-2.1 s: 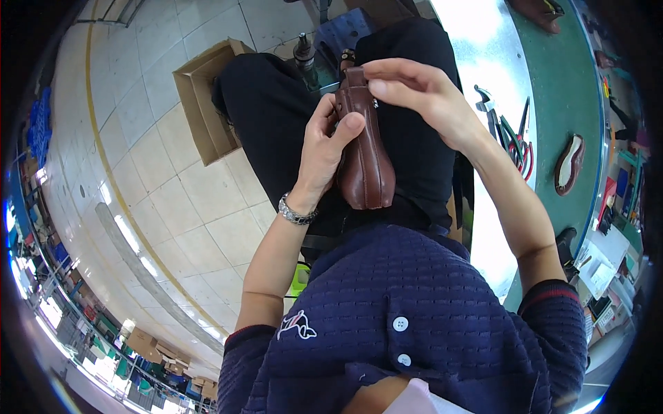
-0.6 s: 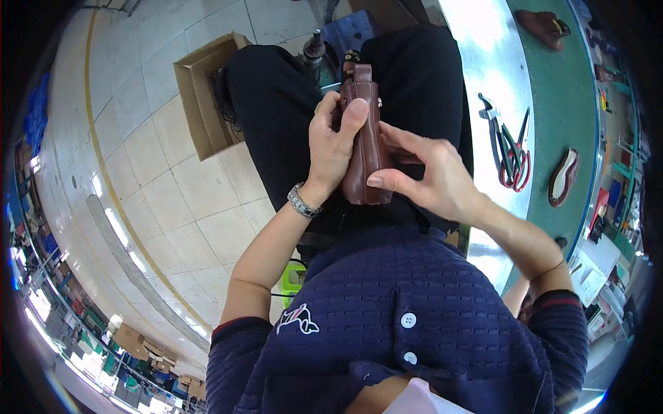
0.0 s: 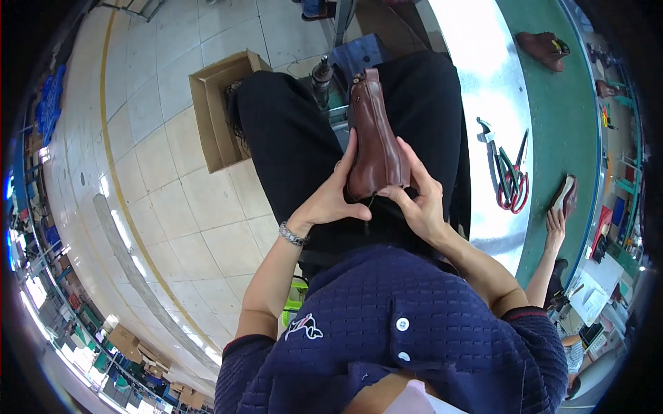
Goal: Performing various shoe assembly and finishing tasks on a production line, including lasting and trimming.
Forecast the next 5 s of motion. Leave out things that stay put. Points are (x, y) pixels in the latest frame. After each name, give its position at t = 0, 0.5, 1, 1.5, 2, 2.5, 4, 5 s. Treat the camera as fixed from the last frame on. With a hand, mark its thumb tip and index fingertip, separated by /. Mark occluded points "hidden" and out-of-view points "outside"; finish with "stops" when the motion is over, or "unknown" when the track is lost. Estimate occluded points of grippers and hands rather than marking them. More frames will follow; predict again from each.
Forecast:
brown leather ankle boot: (374, 143) (287, 129) (322, 126) (351, 118) (339, 117) (338, 108) (347, 106) (343, 122)
green-handled lasting pliers: (495, 157) (496, 161) (496, 164) (441, 112) (382, 86) (388, 81) (368, 54) (404, 58)
left hand: (375, 219)/(350, 130) (296, 195)/(288, 160) (328, 111)/(314, 99) (358, 105)/(337, 88) (320, 56)/(314, 43) (317, 51)/(318, 37) (325, 47)/(325, 37) (353, 133)/(334, 99)
right hand: (381, 192)/(398, 140) (459, 145)/(470, 114) (495, 151)/(493, 145) (443, 127)/(426, 78) (374, 77)/(371, 55) (366, 81)/(360, 49) (380, 75)/(359, 20) (399, 89)/(405, 44)

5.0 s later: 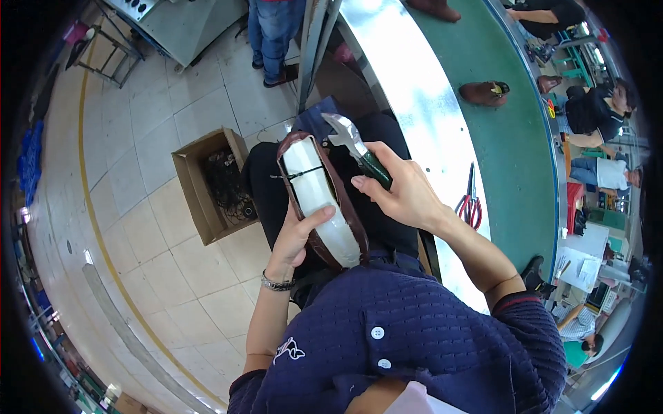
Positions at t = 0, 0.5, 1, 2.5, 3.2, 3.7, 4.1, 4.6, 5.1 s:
brown leather ankle boot: (321, 202) (351, 206) (362, 222) (369, 248) (346, 225) (357, 231) (356, 240) (357, 247) (343, 239)
green-handled lasting pliers: (360, 153) (396, 203) (394, 219) (447, 195) (447, 195) (438, 184) (412, 244) (398, 264) (384, 263)
left hand: (331, 212)/(310, 182) (355, 248)/(327, 185) (355, 224)/(335, 174) (360, 222)/(346, 198) (347, 198)/(338, 185) (354, 203)/(352, 198) (352, 211)/(351, 206) (359, 218)/(353, 222) (347, 211)/(343, 219)
right hand: (359, 181)/(360, 143) (371, 260)/(386, 206) (372, 267)/(388, 218) (360, 219)/(359, 208) (386, 169)/(383, 154) (437, 180)/(444, 169) (405, 242)/(399, 250) (380, 266)/(412, 281) (365, 269)/(398, 287)

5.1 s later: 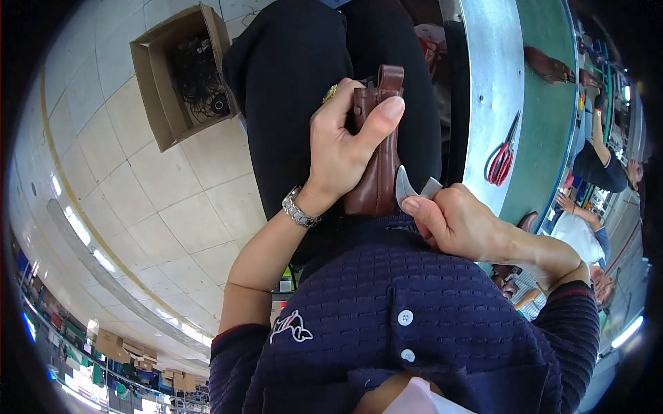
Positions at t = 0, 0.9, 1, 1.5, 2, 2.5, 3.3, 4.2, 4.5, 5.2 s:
brown leather ankle boot: (376, 150) (378, 140) (375, 137) (378, 143) (395, 168) (391, 171) (426, 95) (470, 113) (456, 122) (466, 103)
green-handled lasting pliers: (423, 197) (421, 192) (417, 190) (487, 119) (493, 138) stops
left hand: (398, 104)/(378, 116) (402, 91)/(392, 98) (394, 85)/(387, 93) (382, 105)/(381, 77) (422, 152)/(394, 122) (420, 164)/(392, 125) (466, 28)/(447, 30) (502, 140)/(467, 51) (497, 130)/(458, 71) (492, 114)/(458, 48)
right hand: (401, 204)/(433, 235) (403, 205)/(416, 217) (401, 199)/(407, 220) (487, 127)/(488, 117) (416, 199)/(402, 150) (400, 213)/(413, 183) (416, 171)/(468, 110) (540, 87)/(547, 63) (532, 59)/(524, 54) (540, 55)/(547, 48)

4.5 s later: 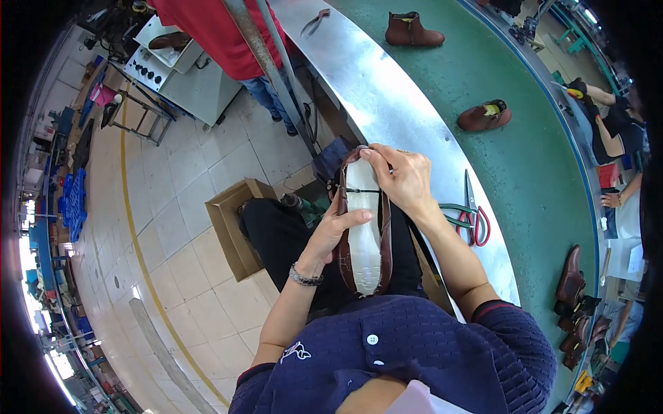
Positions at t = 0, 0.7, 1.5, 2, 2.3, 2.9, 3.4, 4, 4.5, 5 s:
brown leather ankle boot: (364, 223) (361, 208) (383, 76) (388, 85) stops
brown leather ankle boot: (484, 116) (484, 116) (484, 116) (482, 120) (452, 131) (338, 211) (280, 241) (307, 225) stops
green-handled lasting pliers: (452, 214) (452, 214) (452, 214) (452, 214) (452, 214) (452, 214) (435, 207) (344, 199) (295, 192) (294, 196)
left hand: (370, 214)/(361, 189) (369, 206)/(357, 173) (376, 75)/(369, 56) (369, 113)/(354, 88) (409, 177)/(415, 106) (350, 252)/(324, 192) (272, 249)/(271, 237) (298, 209)/(290, 202) (277, 184)/(283, 171) (284, 187)/(287, 175)
right hand: (365, 155)/(371, 151) (367, 147)/(370, 136) (417, 105)/(421, 83) (485, 116)/(490, 118) (493, 91)/(496, 107) (337, 165)/(335, 172) (444, 217)/(444, 194) (348, 213)/(352, 180) (298, 199)/(302, 179) (296, 212)/(298, 183)

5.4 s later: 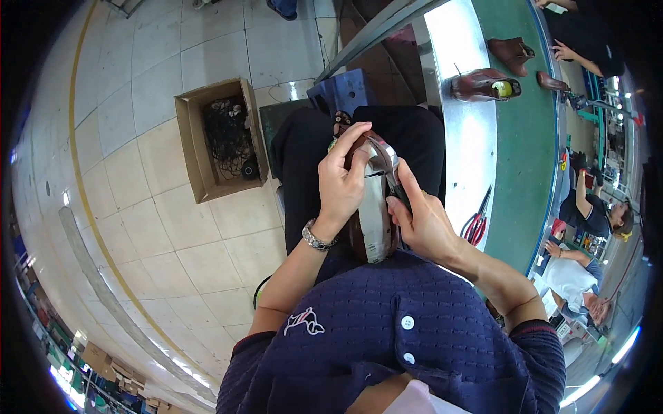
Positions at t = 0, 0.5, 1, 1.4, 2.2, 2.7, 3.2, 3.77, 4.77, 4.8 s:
brown leather ankle boot: (372, 199) (373, 199) (375, 200) (376, 204) (377, 211) (385, 213) (378, 212) (373, 203) stops
green-handled lasting pliers: (392, 178) (404, 181) (403, 199) (387, 154) (374, 140) (431, 182) (402, 187) (400, 177) (431, 127) (436, 133)
left hand: (364, 149)/(367, 127) (364, 136)/(366, 127) (364, 139)/(359, 127) (359, 146)/(357, 126) (348, 160)/(336, 130) (364, 166)/(326, 127) (352, 133)/(349, 125) (351, 151)/(352, 141) (342, 165)/(346, 144) (343, 164)/(348, 143)
right hand: (394, 203)/(399, 157) (408, 205)/(403, 155) (410, 221)/(403, 180) (398, 178)/(398, 128) (401, 173)/(381, 122) (422, 196)/(429, 150) (394, 179)/(379, 157) (393, 197)/(393, 163) (410, 167)/(422, 110) (415, 165)/(441, 106)

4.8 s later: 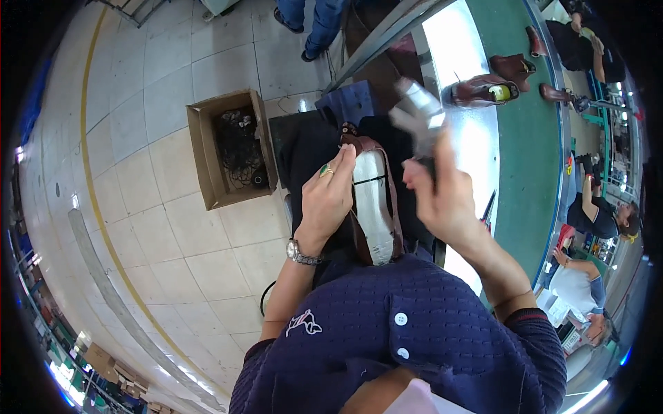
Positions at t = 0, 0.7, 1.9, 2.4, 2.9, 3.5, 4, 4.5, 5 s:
brown leather ankle boot: (373, 201) (374, 201) (390, 196) (382, 226) (385, 229) (377, 223) (401, 259) (342, 213) (363, 195)
green-handled lasting pliers: (425, 132) (450, 155) (479, 238) (462, 268) (435, 277) (450, 272) (477, 231) (477, 224) (477, 224)
red-handled scissors: (487, 215) (487, 215) (487, 215) (487, 215) (487, 215) (487, 215) (487, 215) (478, 229) (473, 254)
left hand: (345, 169)/(349, 149) (346, 166)/(345, 148) (387, 243)/(368, 182) (393, 213)/(379, 193) (381, 204)/(383, 198) (362, 209)/(372, 195) (401, 281)/(402, 219) (327, 182)/(360, 182) (339, 179)/(366, 172)
right hand: (409, 165)/(430, 108) (404, 164)/(420, 104) (404, 237)/(415, 197) (421, 251)/(430, 216) (411, 268)/(405, 266) (420, 261)/(420, 261) (461, 213)/(468, 201) (474, 236)/(480, 234) (469, 259)/(455, 238)

